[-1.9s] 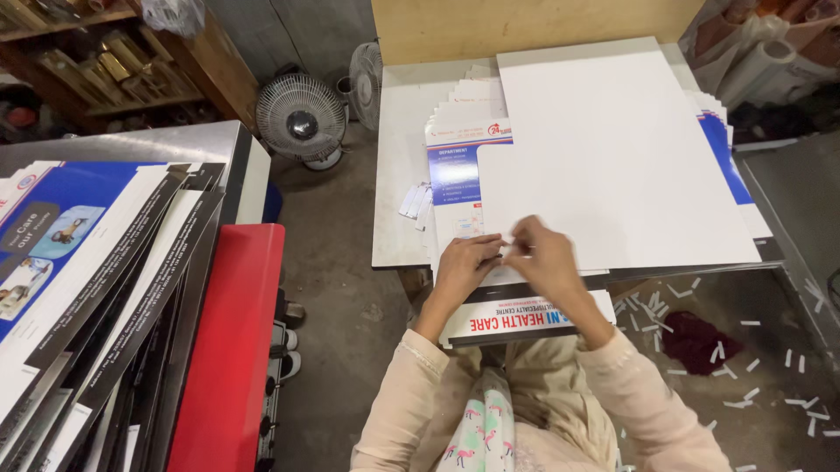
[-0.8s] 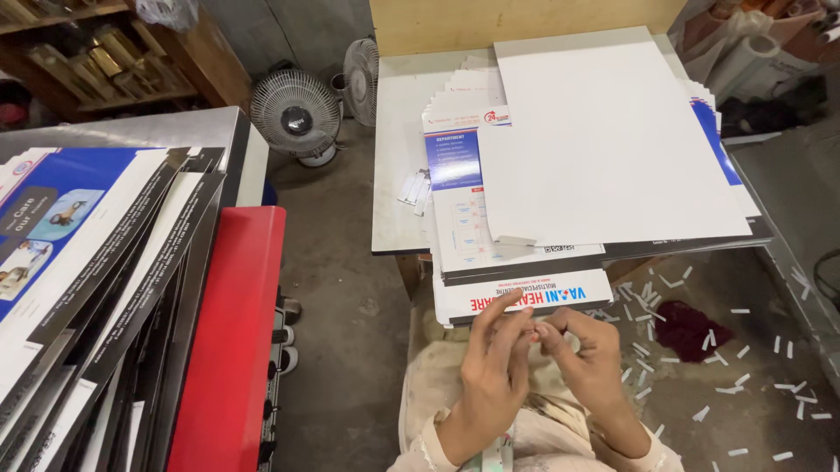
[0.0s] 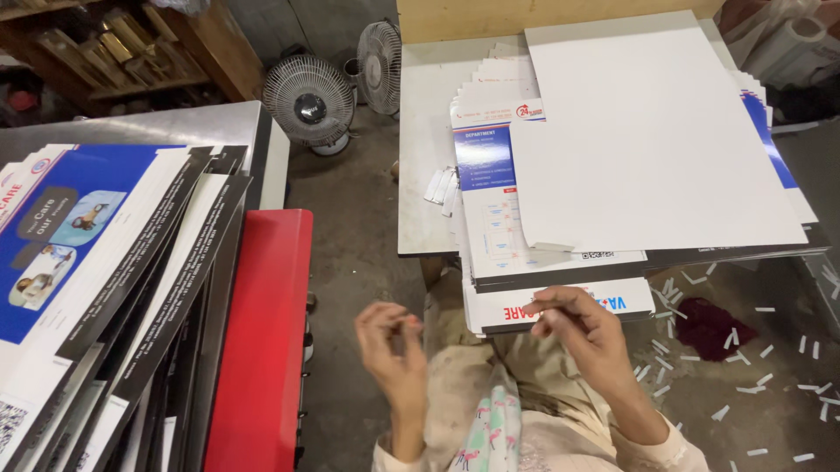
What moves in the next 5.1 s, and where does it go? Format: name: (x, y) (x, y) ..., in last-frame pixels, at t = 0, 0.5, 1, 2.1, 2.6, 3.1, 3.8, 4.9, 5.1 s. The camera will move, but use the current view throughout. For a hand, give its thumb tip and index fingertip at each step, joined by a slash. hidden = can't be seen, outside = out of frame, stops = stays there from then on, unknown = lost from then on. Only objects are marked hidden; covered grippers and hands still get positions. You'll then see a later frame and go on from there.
printed health care folder sheet: (650, 138) (650, 138) (650, 138) (658, 130) (635, 148) (478, 155) (471, 162) (490, 154) (482, 147)
left hand: (408, 316)/(403, 311) (544, 337)/(542, 313) (549, 350)/(574, 311) (404, 313)/(389, 305) (484, 278)/(463, 228) (505, 238)/(499, 226) (512, 222)/(504, 193) (571, 241)/(582, 206) (564, 236)/(570, 200)
right hand: (554, 317)/(541, 299) (558, 333)/(560, 327) (571, 333)/(575, 324) (549, 267)/(552, 249) (555, 277)/(555, 265) (639, 245)/(637, 237) (629, 226)/(645, 202) (546, 287)/(587, 232) (561, 276)/(601, 219)

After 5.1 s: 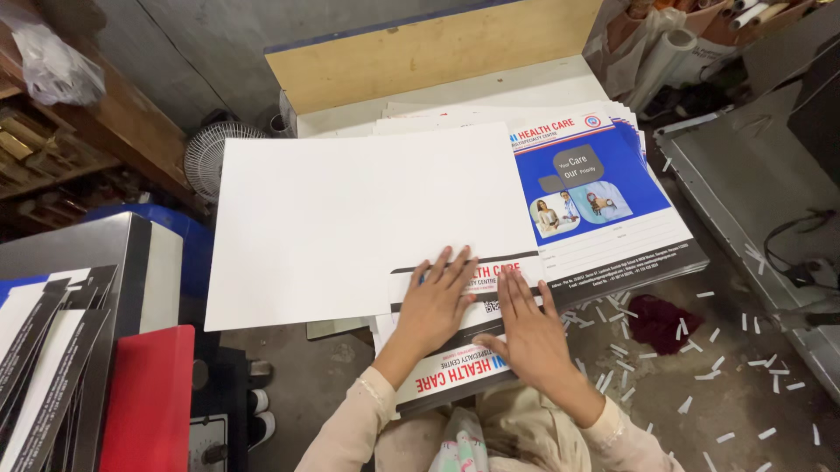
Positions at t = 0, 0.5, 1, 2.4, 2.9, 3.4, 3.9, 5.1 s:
printed health care folder sheet: (374, 220) (361, 233) (382, 224) outside stops
printed health care folder sheet: (551, 220) (551, 220) (551, 220) (551, 220) (551, 220) (521, 221) (530, 193) (516, 224)
stack of printed folder sheets: (545, 229) (545, 229) (545, 229) (545, 229) (545, 229) (521, 225) (528, 210) (517, 231)
left hand: (472, 297)/(474, 258) (437, 318)/(416, 267) (418, 310)/(423, 287) (345, 408)/(339, 384) (337, 418)/(334, 396) (371, 379)/(366, 364) (294, 306)/(302, 293) (401, 316)/(368, 314)
right hand: (474, 339)/(505, 274) (504, 317)/(512, 270) (490, 300)/(484, 297) (449, 417)/(413, 345) (452, 404)/(433, 364) (446, 396)/(414, 356) (463, 322)/(455, 284) (564, 344)/(555, 334)

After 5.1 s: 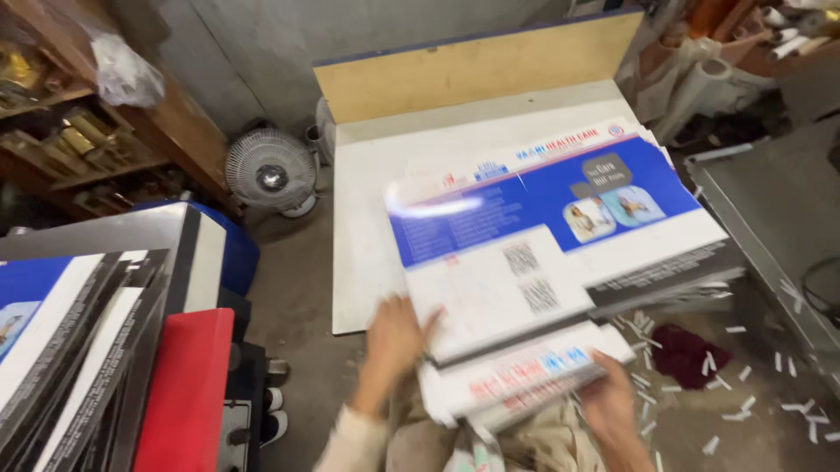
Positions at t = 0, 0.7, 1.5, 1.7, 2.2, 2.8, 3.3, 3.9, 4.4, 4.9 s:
printed health care folder sheet: (549, 236) (535, 245) (519, 291) (535, 278) (535, 173) (527, 171) (542, 167) (548, 197) (544, 157) (533, 221)
stack of printed folder sheets: (549, 243) (535, 251) (519, 290) (536, 278) (536, 170) (527, 167) (542, 165) (547, 187) (544, 150) (534, 224)
left hand: (441, 313)/(408, 311) (426, 316)/(432, 316) (397, 317)/(391, 319) (384, 302)/(378, 292) (366, 234)/(354, 198) (378, 199)/(362, 180) (384, 228)/(366, 197) (374, 244)/(360, 233) (381, 241)/(360, 220) (401, 272)/(381, 294)
right hand: (598, 353)/(587, 344) (564, 350)/(566, 336) (661, 282)/(651, 280) (706, 282)/(707, 269) (723, 225)/(705, 172) (686, 202)/(686, 171) (662, 213)/(674, 184) (701, 222)/(687, 200) (671, 210)/(673, 197) (682, 223)/(677, 239)

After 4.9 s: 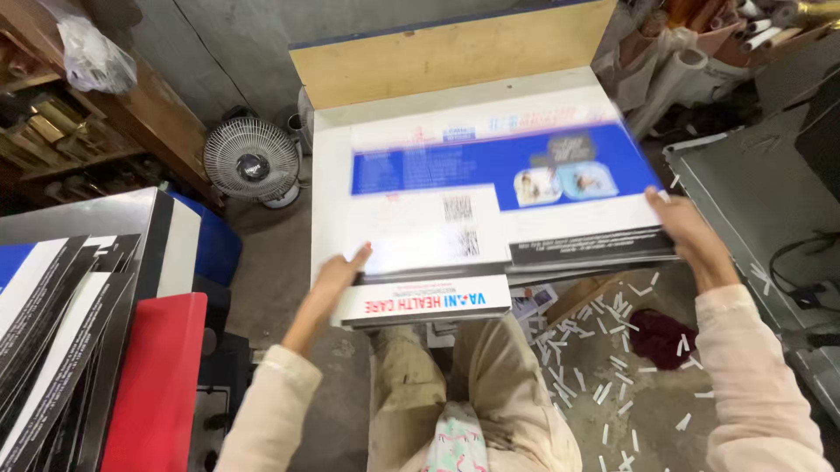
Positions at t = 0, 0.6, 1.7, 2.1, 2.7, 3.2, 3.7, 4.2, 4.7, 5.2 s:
printed health care folder sheet: (499, 194) (499, 207) (497, 202) (495, 206) (487, 199) (499, 199) (492, 206) (493, 204) (483, 113) (394, 163)
left hand: (366, 248)/(349, 270) (376, 279)/(360, 292) (369, 285)/(360, 274) (364, 307)/(361, 291) (363, 324)/(336, 291) (441, 384)/(418, 322) (430, 384)/(409, 321) (430, 375)/(410, 322) (494, 287)/(447, 219) (437, 262)/(445, 236)
right hand: (640, 189)/(639, 206) (645, 204)/(657, 210) (644, 222)/(674, 200) (480, 366)/(468, 315) (490, 334)/(469, 305) (498, 349)/(481, 306) (506, 338)/(484, 298) (500, 341)/(489, 313) (573, 143)/(539, 151) (508, 262)/(506, 242)

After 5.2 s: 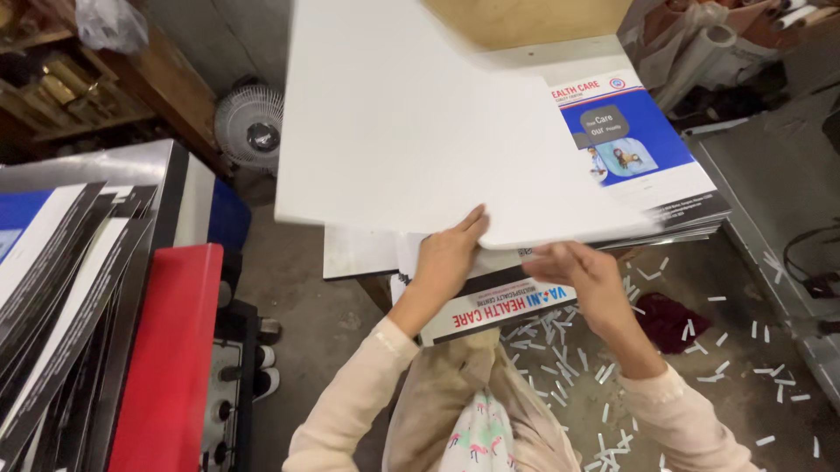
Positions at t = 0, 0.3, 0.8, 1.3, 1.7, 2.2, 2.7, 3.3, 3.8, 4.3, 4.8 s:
printed health care folder sheet: (440, 138) (442, 174) (438, 174) (433, 168) (517, 161) (490, 144) (484, 161) (482, 190) (483, 189) stops
left hand: (474, 244)/(486, 217) (464, 262)/(470, 249) (494, 228)/(485, 193) (438, 259)/(445, 233) (397, 160)/(419, 110) (435, 289)/(430, 268) (432, 308)/(404, 274) (438, 327)/(440, 312) (440, 327)/(444, 316) (438, 329)/(441, 319) (438, 328)/(439, 321)
right hand: (554, 248)/(552, 227) (544, 257)/(541, 225) (508, 225)/(502, 186) (605, 252)/(599, 235) (523, 310)/(502, 288) (445, 284)/(442, 275) (449, 306)/(440, 293) (450, 324)/(443, 312) (450, 323)/(444, 286) (449, 322)/(438, 293) (446, 323)/(440, 294)

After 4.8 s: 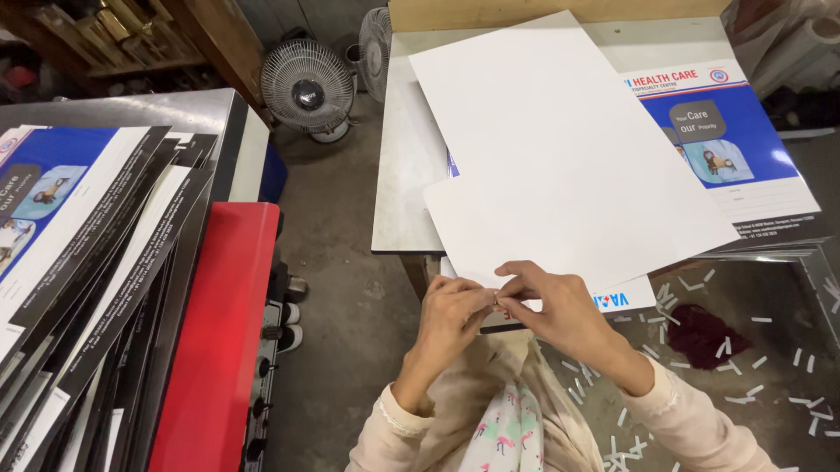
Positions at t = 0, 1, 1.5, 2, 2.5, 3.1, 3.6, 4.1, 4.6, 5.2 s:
printed health care folder sheet: (564, 160) (572, 172) (455, 138) (454, 145) (446, 151) (445, 145) (460, 139) (111, 121) outside outside
left hand: (492, 307)/(494, 299) (554, 324)/(548, 303) (473, 210)/(463, 208) (482, 203)/(466, 173) (488, 206)/(481, 173) (559, 237)/(550, 188) (539, 213)/(537, 177) (32, 287)/(43, 229) outside/(136, 438) (381, 342)/(370, 312)
right hand: (505, 302)/(501, 272) (589, 324)/(585, 312) (630, 213)/(635, 203) (616, 213)/(625, 217) (563, 225)/(603, 163) (575, 232)/(597, 178) (578, 205)/(582, 201) (217, 224)/(149, 195) (81, 365)/outside (521, 349)/(491, 290)

